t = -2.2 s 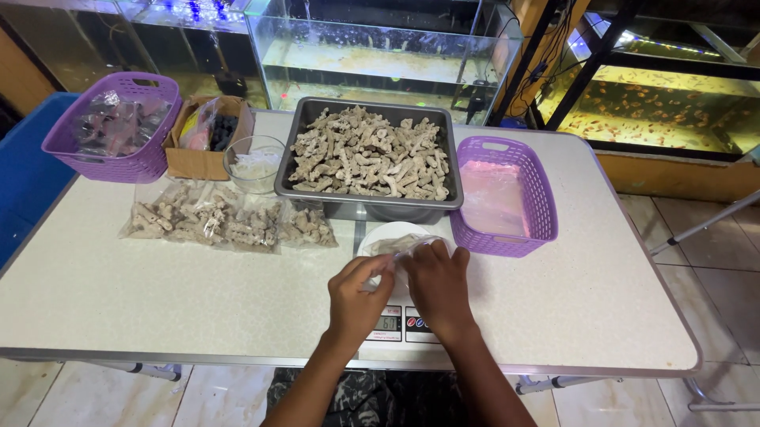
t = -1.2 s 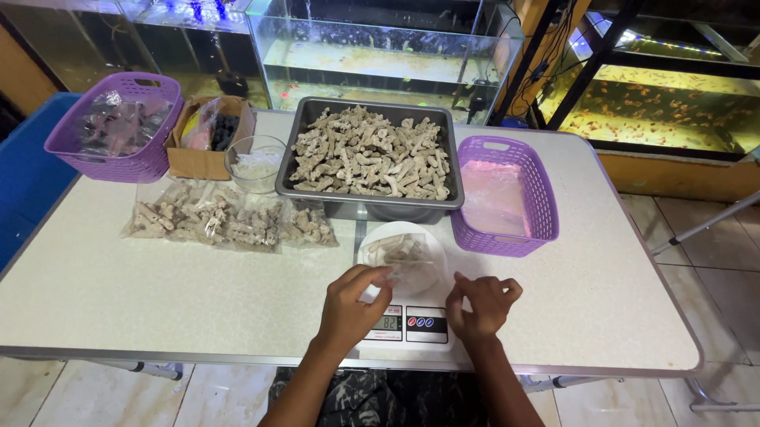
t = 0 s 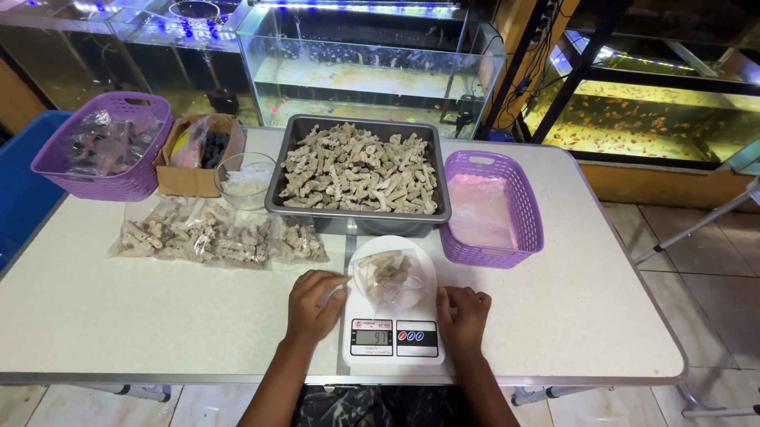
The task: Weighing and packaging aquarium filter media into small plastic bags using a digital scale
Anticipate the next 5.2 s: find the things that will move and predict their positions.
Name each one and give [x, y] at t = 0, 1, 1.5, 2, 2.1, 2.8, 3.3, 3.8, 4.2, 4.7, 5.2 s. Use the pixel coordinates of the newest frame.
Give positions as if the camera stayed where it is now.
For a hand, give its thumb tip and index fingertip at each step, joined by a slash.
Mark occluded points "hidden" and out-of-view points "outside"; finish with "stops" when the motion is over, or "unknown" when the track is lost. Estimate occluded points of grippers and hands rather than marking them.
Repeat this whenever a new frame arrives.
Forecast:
left hand: [342, 291]/[348, 280] [370, 321]/[352, 284] stops

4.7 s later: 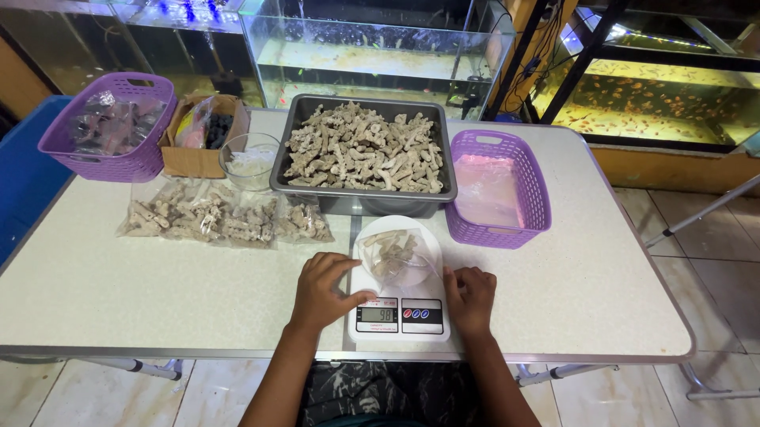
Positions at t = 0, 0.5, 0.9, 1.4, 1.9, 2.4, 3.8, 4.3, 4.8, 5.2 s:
clear plastic bag of coral pieces: [393, 254] [393, 254] [393, 254] [396, 257] [403, 234] [390, 237] [401, 235] stops
left hand: [376, 296]/[360, 263] [376, 296]/[361, 263] [375, 294]/[360, 263] [385, 285]/[380, 252] [382, 232]/[386, 225] [375, 222]/[382, 223] [387, 234]/[385, 212] [379, 227]/[380, 222] [371, 223]/[375, 221] [364, 225]/[367, 220]
right hand: [447, 269]/[448, 285] [447, 269]/[448, 282] [446, 275]/[448, 283] [424, 287]/[435, 278] [439, 223]/[440, 229] [397, 266]/[406, 230] [428, 244]/[430, 239] [430, 248]/[431, 246] [437, 246]/[435, 250] [445, 246]/[441, 248]

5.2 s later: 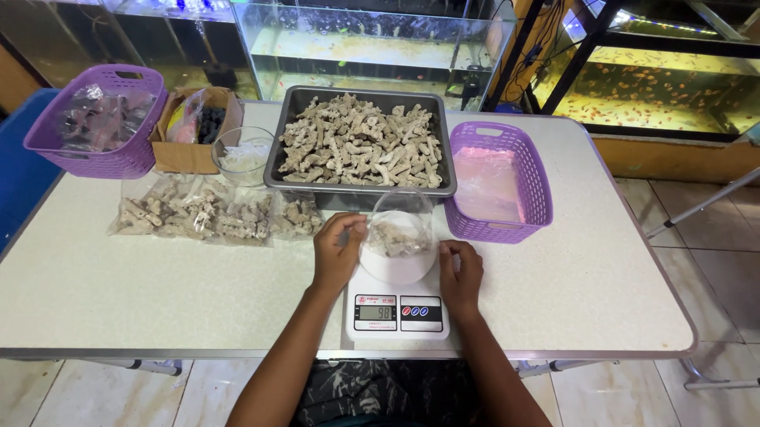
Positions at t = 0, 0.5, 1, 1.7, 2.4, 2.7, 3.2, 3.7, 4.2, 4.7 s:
left hand: [363, 223]/[365, 218] [350, 229]/[356, 226] stops

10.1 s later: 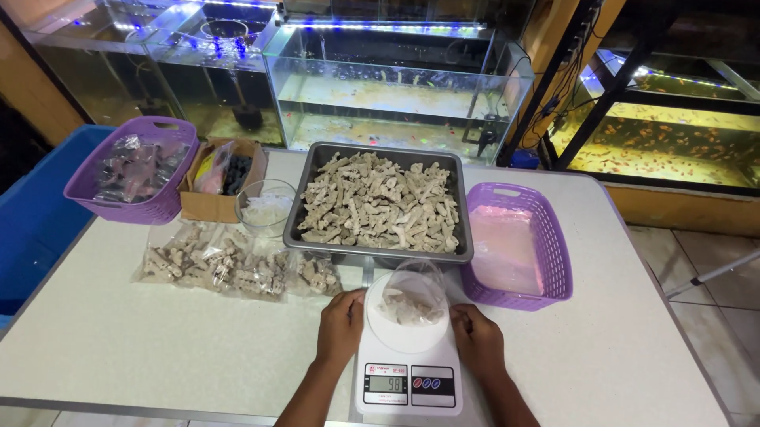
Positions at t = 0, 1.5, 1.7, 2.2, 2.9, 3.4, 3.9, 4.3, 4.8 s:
small coral fragment: hidden hidden hidden [445, 245] [449, 265] [429, 280] hidden hidden hidden
right hand: [457, 319]/[453, 312] [461, 321]/[455, 312] [471, 321]/[465, 311] [445, 247]/[446, 233] [453, 268]/[454, 260] [435, 289]/[436, 275] [477, 308]/[476, 308] [459, 311]/[457, 312] [458, 308]/[457, 308]

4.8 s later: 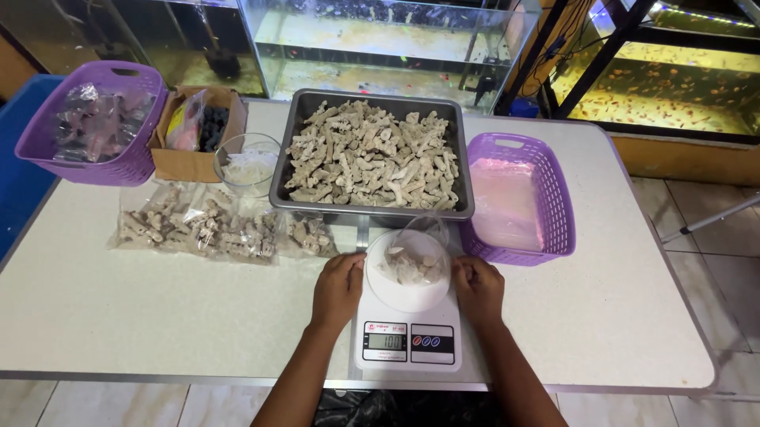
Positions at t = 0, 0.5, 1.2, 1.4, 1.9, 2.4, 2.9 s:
long beige coral stick: hidden hidden [417, 191] [416, 189] [445, 184] [435, 243] [414, 257]
right hand: [457, 263]/[456, 263] [463, 221]/[459, 214] [421, 194]/[426, 191] [422, 191]/[428, 193] [460, 193]/[461, 188] [454, 246]/[456, 239] [430, 251]/[429, 242]

